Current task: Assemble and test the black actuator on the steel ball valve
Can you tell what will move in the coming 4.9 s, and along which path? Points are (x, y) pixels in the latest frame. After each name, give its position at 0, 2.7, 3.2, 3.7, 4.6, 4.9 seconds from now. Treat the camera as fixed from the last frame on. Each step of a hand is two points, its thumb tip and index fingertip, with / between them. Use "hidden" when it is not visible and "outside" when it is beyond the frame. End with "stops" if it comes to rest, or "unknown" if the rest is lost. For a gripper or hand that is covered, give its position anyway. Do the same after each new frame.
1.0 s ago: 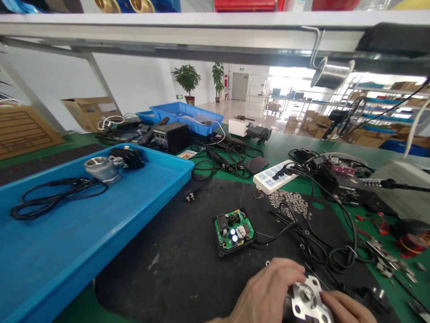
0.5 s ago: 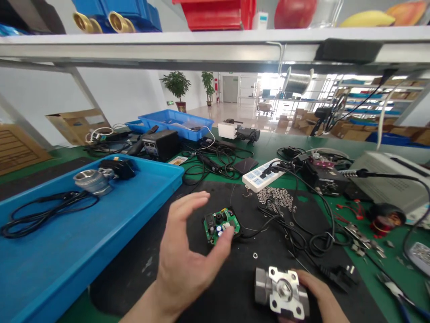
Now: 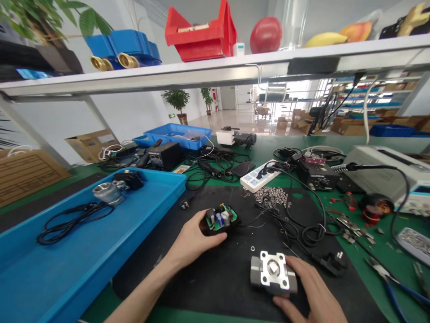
black actuator with green circuit board: (219, 220) (227, 240) (232, 259) (228, 244) (275, 247) (278, 250)
steel ball valve: (273, 272) hidden hidden (272, 273) (287, 282) (287, 285)
left hand: (225, 230)/(219, 211) (239, 263)/(211, 227) (224, 287)/(223, 217) (222, 275)/(237, 223) (296, 286)/(264, 218) (299, 284)/(266, 222)

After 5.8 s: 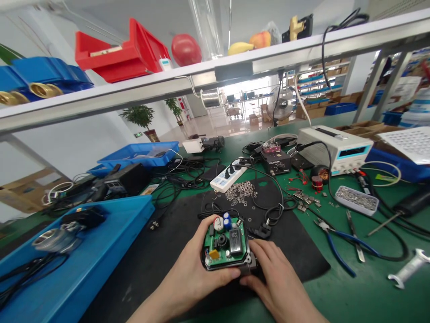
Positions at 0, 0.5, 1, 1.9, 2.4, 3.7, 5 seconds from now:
black actuator with green circuit board: (226, 244) (226, 243) (227, 250) (220, 251) (229, 248) (235, 237) (231, 249)
black power plug with cord: (264, 231) hidden hidden (265, 231) (259, 209) (221, 180) (221, 180)
left hand: (237, 266)/(219, 218) (220, 286)/(215, 217) (220, 291)/(217, 228) (219, 288)/(214, 229) (216, 275)/(224, 237) (226, 252)/(234, 239) (222, 286)/(221, 229)
right hand: (249, 278)/(244, 246) (237, 272)/(238, 217) (239, 278)/(239, 222) (265, 229)/(279, 243) (251, 208)/(262, 210) (216, 184)/(221, 179) (237, 269)/(240, 220)

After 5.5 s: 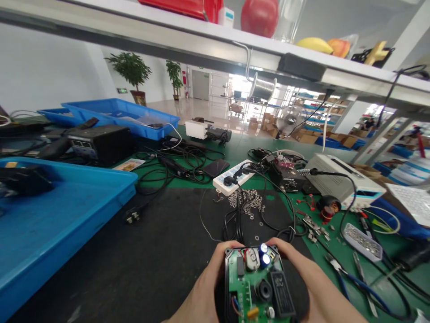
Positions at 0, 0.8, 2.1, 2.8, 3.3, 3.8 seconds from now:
black actuator with green circuit board: (257, 286) (259, 285) (260, 288) (259, 283) (245, 288) (239, 287)
steel ball valve: hidden hidden hidden hidden (282, 307) (264, 305)
left hand: outside/(241, 249) outside/(243, 250) outside/(246, 254) outside/(242, 249) outside/(240, 240) outside/(234, 238)
right hand: (272, 320)/(269, 243) (272, 322)/(262, 245) (273, 318)/(267, 247) outside/(265, 242) outside/(274, 258) outside/(262, 278)

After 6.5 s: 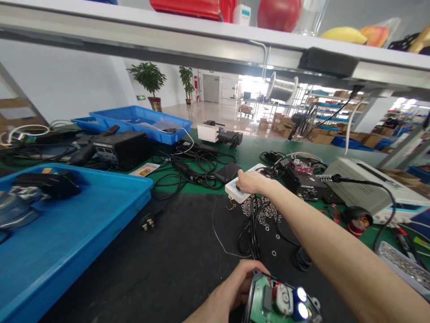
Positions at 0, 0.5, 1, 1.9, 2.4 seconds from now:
black actuator with green circuit board: (281, 303) (280, 318) outside outside outside
right hand: (237, 184)/(241, 178) (259, 209)/(263, 207) outside outside/(307, 294) outside/(306, 280)

